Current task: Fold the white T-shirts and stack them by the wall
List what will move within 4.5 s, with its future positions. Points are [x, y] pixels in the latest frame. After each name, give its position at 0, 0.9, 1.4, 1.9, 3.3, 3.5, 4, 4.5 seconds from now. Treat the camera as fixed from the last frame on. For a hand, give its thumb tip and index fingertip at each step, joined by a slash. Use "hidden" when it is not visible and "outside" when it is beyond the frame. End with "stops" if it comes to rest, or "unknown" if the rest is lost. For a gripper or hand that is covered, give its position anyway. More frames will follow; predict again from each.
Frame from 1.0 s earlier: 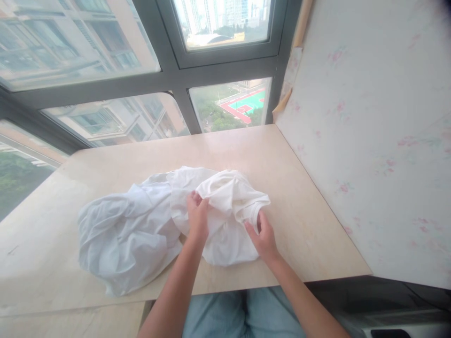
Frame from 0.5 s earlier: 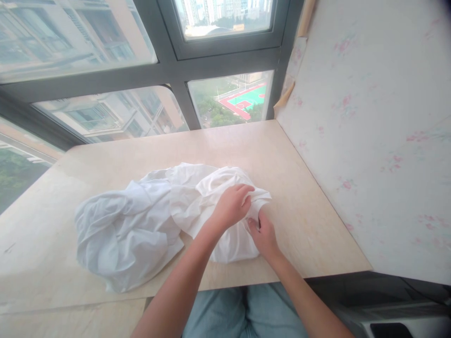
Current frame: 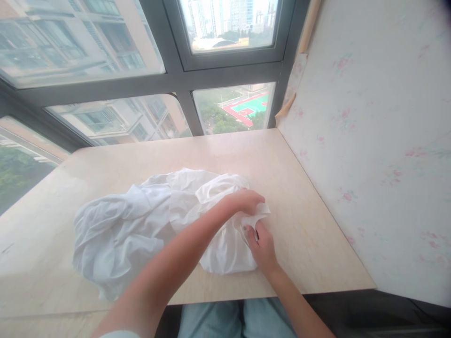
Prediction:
white T-shirt with chest logo: [223, 220] [242, 180] [247, 186] [252, 192] [240, 209] stops
crumpled bluish-white T-shirt pile: [123, 235] [123, 235] [123, 235] [123, 235] [123, 230] [116, 229] stops
left hand: [254, 212]/[261, 210] [186, 123]/[177, 130] unknown

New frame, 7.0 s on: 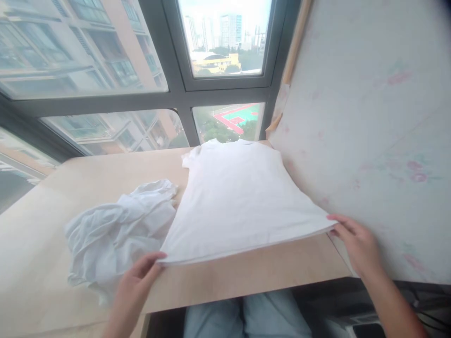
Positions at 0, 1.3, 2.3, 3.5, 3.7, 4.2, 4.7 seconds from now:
white T-shirt with chest logo: [240, 197] [236, 220] [236, 216] [216, 204] [212, 202] [223, 203] [227, 206]
left hand: [163, 256]/[162, 252] [158, 314]/[160, 308] [203, 199]/[196, 191] [182, 180]/[164, 177] [178, 178]/[176, 175] [200, 185]/[200, 180] [193, 187]/[198, 187]
right hand: [334, 224]/[329, 219] [329, 272]/[326, 273] [256, 186]/[260, 179] [174, 165]/[172, 165] [179, 156]/[178, 155] [201, 161]/[202, 162] [203, 165]/[204, 165]

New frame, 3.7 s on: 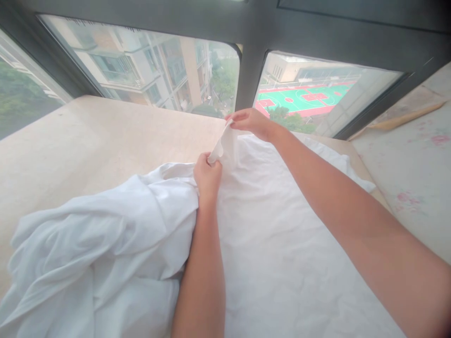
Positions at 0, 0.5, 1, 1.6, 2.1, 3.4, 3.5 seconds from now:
white T-shirt with chest logo: [278, 230] [285, 228] [285, 231] [291, 244] [285, 235] [285, 231] [286, 231]
left hand: [217, 162]/[215, 156] [248, 184]/[249, 175] [237, 183]/[244, 184] [242, 187]/[236, 182] [239, 183]/[235, 174] [233, 189]/[225, 179] [232, 190]/[225, 180]
right hand: [231, 128]/[228, 125] [252, 145]/[252, 145] [250, 150]/[250, 150] [250, 149]/[248, 146] [238, 143]/[244, 144] [228, 143]/[228, 140] [228, 145]/[225, 139]

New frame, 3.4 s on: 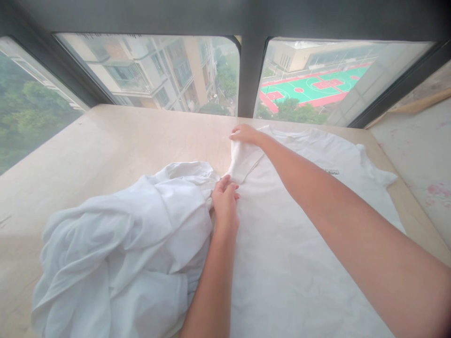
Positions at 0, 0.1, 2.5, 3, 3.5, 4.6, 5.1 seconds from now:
white T-shirt with chest logo: [292, 227] [294, 227] [311, 235] [318, 242] [321, 246] [335, 264] [335, 264]
right hand: [232, 139]/[232, 136] [232, 141]/[229, 136] [257, 119]/[255, 118] [286, 137]/[287, 134] [299, 139]/[296, 129] [433, 321]/[410, 296] [403, 191]/[400, 186]

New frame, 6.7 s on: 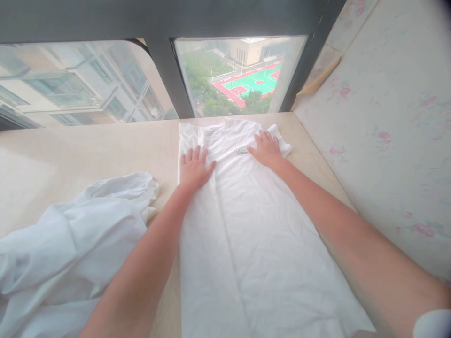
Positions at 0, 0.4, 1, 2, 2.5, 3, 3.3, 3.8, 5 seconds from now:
white T-shirt with chest logo: [250, 223] [241, 219] [247, 233] [247, 233] [247, 233] [247, 233] [247, 233] [247, 233] [247, 223]
left hand: [214, 162]/[207, 150] [225, 161]/[222, 149] [257, 279]/[252, 246] [255, 315]/[250, 278] [255, 316]/[249, 278] [244, 323]/[236, 285] [233, 337]/[231, 301] [217, 202]/[217, 206] [215, 197]/[216, 201]
right hand: [248, 149]/[253, 136] [255, 272]/[251, 238] [262, 260]/[256, 230] [252, 203]/[255, 184] [268, 290]/[267, 255] [325, 302]/[324, 269] [325, 302]/[324, 269] [303, 171]/[301, 167] [290, 125]/[289, 132]

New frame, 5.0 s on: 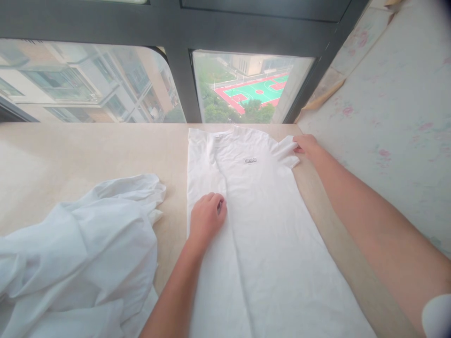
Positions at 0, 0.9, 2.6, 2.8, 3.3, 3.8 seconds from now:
right hand: [295, 137]/[293, 143] [302, 144]/[299, 141] unknown

